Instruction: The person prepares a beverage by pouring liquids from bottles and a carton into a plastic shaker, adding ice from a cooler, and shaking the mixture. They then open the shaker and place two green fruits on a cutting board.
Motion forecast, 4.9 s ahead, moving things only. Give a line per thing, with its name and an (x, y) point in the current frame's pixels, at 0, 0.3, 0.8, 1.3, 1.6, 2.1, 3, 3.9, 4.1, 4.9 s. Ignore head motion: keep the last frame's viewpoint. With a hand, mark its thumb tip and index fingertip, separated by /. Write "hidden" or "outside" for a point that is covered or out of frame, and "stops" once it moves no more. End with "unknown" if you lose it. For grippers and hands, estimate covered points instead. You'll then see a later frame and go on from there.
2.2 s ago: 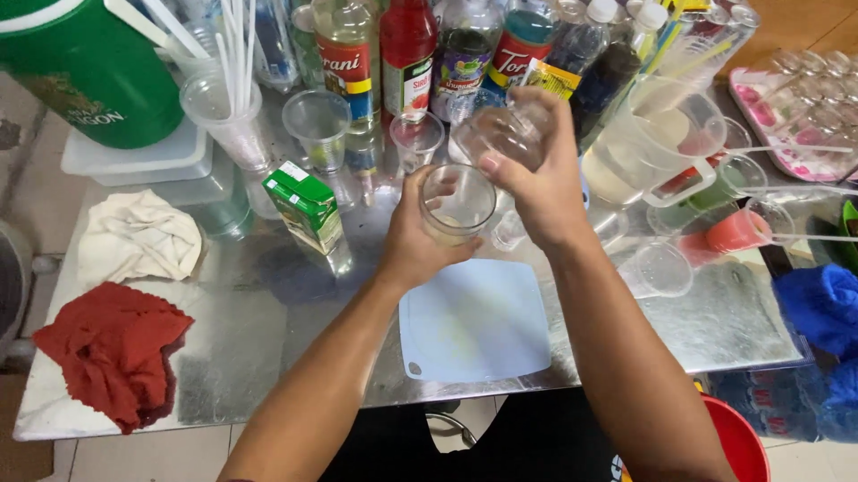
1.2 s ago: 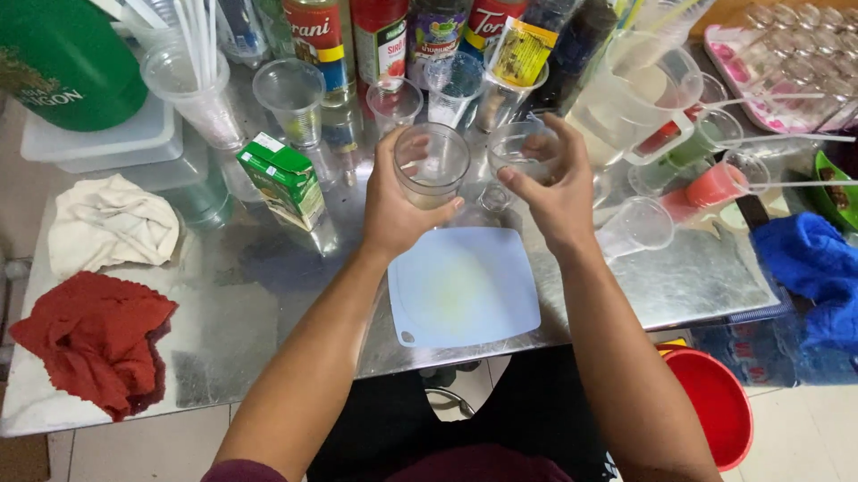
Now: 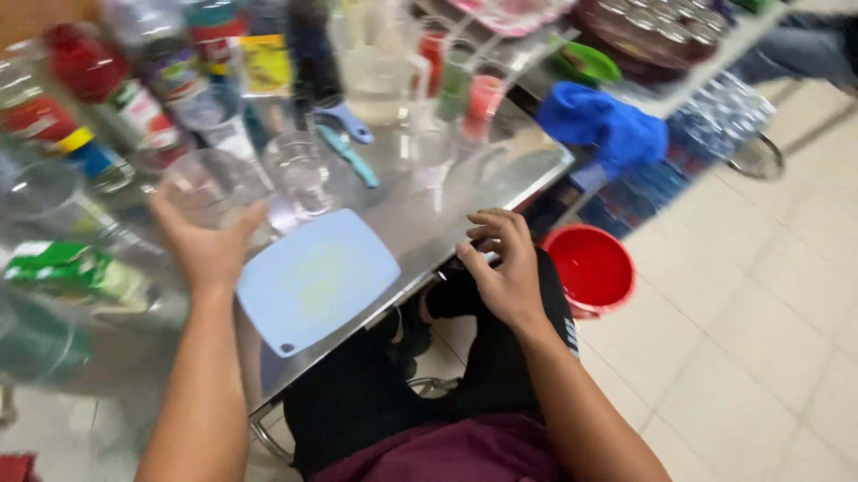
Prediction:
clear plastic shaker cup: (214, 194) (192, 197) (506, 299) (577, 272) (575, 254) (575, 251) (583, 256) (582, 264) (582, 263) (581, 270)
red plastic bucket: (587, 269) (587, 269) (587, 269) (587, 269) (590, 261) (623, 288) (652, 313) (612, 304) stops
yellow cooler lid: (630, 224) (630, 224) (630, 224) (630, 224) (630, 224) (630, 224) (630, 224) (597, 246) (594, 245) (656, 324)
left hand: (260, 201)/(174, 180) (252, 205)/(187, 176) (532, 352)/(518, 261) (574, 300)/(585, 252) (568, 277)/(582, 237) (572, 272)/(583, 234) (590, 275)/(585, 239) (587, 284)/(586, 246) (586, 284)/(586, 246) (587, 290)/(584, 255)
right hand: (463, 244)/(469, 220) (554, 275)/(559, 263) (654, 332)/(652, 326) (627, 316)/(630, 327) (596, 296)/(596, 307) (634, 334)/(638, 335) (644, 343)/(650, 356) (562, 314)/(563, 329) (565, 305)/(563, 319) (664, 387)/(661, 390)

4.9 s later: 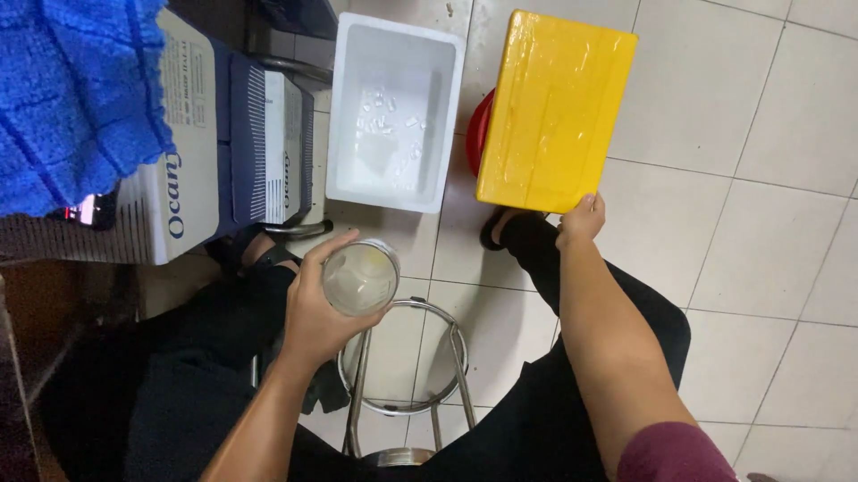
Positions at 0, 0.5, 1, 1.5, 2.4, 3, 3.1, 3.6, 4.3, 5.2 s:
clear plastic shaker cup: (362, 277) (356, 275) (347, 271) (349, 297) (407, 314) (435, 295) (434, 289) (418, 277) (421, 281) (442, 282)
yellow cooler lid: (556, 114) (523, 40) stops
white foam cooler box: (394, 114) (394, 114) (391, 104) (390, 54) (615, 113) (600, 106) stops
clear plastic scoop cup: (377, 151) (377, 151) (377, 151) (377, 151) (377, 151) (377, 151) (377, 151) (612, 65) (553, 170) (567, 206)
left hand: (392, 304)/(349, 237) (385, 302)/(339, 238) (376, 303)/(330, 234) (377, 334)/(327, 258) (427, 351)/(397, 269) (449, 332)/(432, 254) (446, 326)/(431, 250) (438, 308)/(417, 232) (436, 313)/(418, 238) (445, 325)/(437, 241)
right hand: (594, 197)/(593, 192) (458, 188)/(465, 170) (410, 205)/(400, 200) (410, 189)/(408, 180) (588, 248)/(591, 230) (584, 170)/(562, 145) (573, 170)/(552, 153) (610, 99)/(605, 93) (564, 191)/(554, 191) (597, 211)/(605, 208)

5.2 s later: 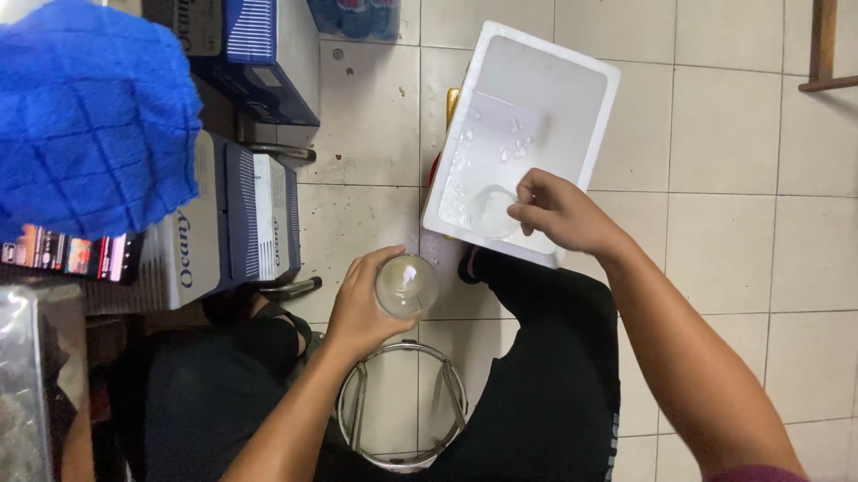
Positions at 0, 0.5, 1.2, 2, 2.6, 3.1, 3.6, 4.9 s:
clear plastic shaker cup: (406, 285) (420, 292) (421, 278) (422, 266) (446, 275) (442, 273) (437, 277) (378, 339)
white foam cooler box: (520, 142) (520, 142) (520, 142) (520, 142) (520, 142) (520, 142) (512, 144) (327, 187)
clear plastic scoop cup: (495, 213) (438, 293) (517, 130) (482, 196) (479, 237) (485, 235) (477, 193) hidden
left hand: (414, 322)/(398, 252) (440, 326)/(424, 256) (425, 315)/(415, 244) (428, 302)/(415, 238) (455, 313)/(443, 242) (448, 313)/(437, 242) (443, 318)/(434, 247) (378, 379)/(376, 303)
right hand: (516, 212)/(521, 209) (457, 309)/(457, 318) (507, 160)/(512, 155) (475, 208)/(479, 205) (493, 264)/(498, 275) (501, 253)/(512, 262) (538, 237)/(582, 228) (392, 234)/(405, 222)

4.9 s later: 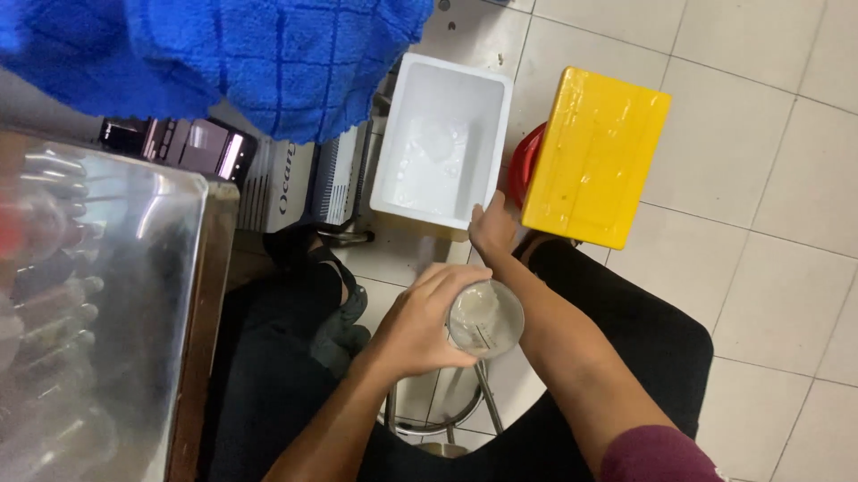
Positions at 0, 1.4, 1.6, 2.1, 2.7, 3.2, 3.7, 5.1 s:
red plastic bucket: (527, 163) (527, 163) (527, 163) (527, 163) (527, 163) (527, 163) (527, 163) (648, 158)
yellow cooler lid: (597, 158) (597, 158) (428, 152) (445, 152) (459, 144) (462, 141) (453, 142) (453, 142)
white foam cooler box: (441, 143) (518, 132) stops
left hand: (473, 357)/(493, 279) (474, 348)/(488, 270) (480, 345)/(487, 268) (480, 347)/(488, 267) (480, 347)/(490, 266) (483, 346)/(488, 262) (485, 342)/(489, 262) (487, 363)/(494, 274)
right hand: (477, 208)/(492, 198) (406, 245)/(426, 241) (420, 256)/(432, 222) (441, 249)/(454, 214) (464, 239)/(474, 201) (444, 235)/(468, 201) (509, 190)/(525, 182) (644, 223)/(654, 215)

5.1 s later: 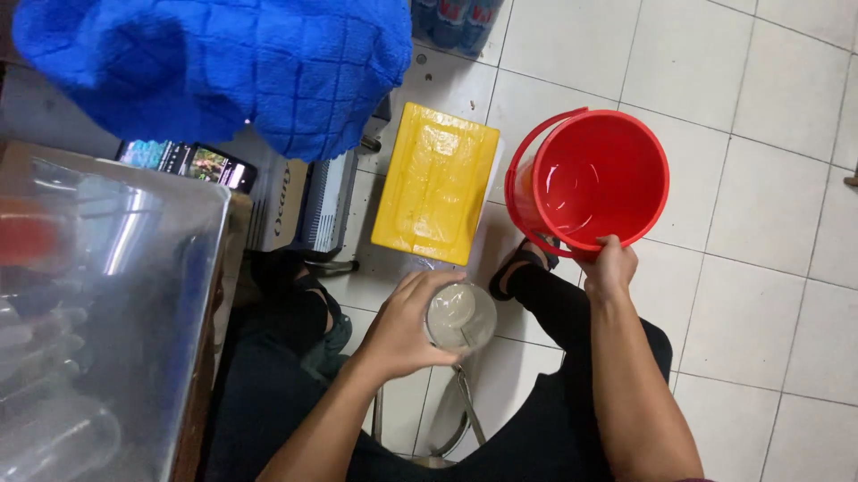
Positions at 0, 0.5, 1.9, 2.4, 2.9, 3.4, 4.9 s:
clear plastic shaker cup: (460, 316) (421, 300) (328, 301) (333, 318) outside outside outside
red plastic bucket: (594, 181) (546, 267) (410, 259) (435, 260) (399, 350) stops
left hand: (462, 355)/(465, 274) (429, 338)/(414, 261) (363, 326)/(307, 267) (374, 350)/(309, 285) outside outside outside
right hand: (597, 238)/(606, 232) (568, 311)/(575, 302) (444, 280)/(447, 271) (440, 292)/(464, 293) (368, 373)/(365, 354) outside outside

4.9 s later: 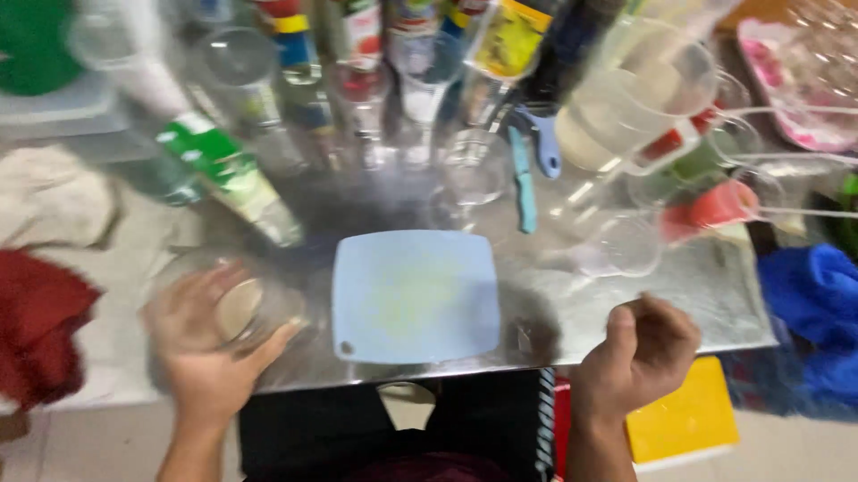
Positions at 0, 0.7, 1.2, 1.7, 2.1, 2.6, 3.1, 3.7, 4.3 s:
clear plastic shaker cup: (221, 311) (252, 294) (393, 157) (403, 158) (401, 155) (408, 163) (367, 104) (488, 10) (527, 154)
clear domed shaker lid: (475, 166) (473, 165) (446, 129) (426, 100) (430, 99) (424, 97) outside outside (670, 154)
left hand: (291, 327)/(224, 277) (316, 333)/(230, 258) (423, 212)/(375, 109) (434, 197)/(370, 102) (434, 197)/(377, 104) (429, 205)/(388, 118) (398, 160)/(326, 95) (409, 182)/(336, 103) (469, 248)/(436, 147)
right hand: (622, 308)/(646, 305) (442, 204)/(493, 134) (411, 194)/(444, 42) (385, 100)/(404, 61) (392, 115)/(404, 64) (378, 112)/(381, 57) (405, 45)/outside outside (657, 156)/(706, 171)

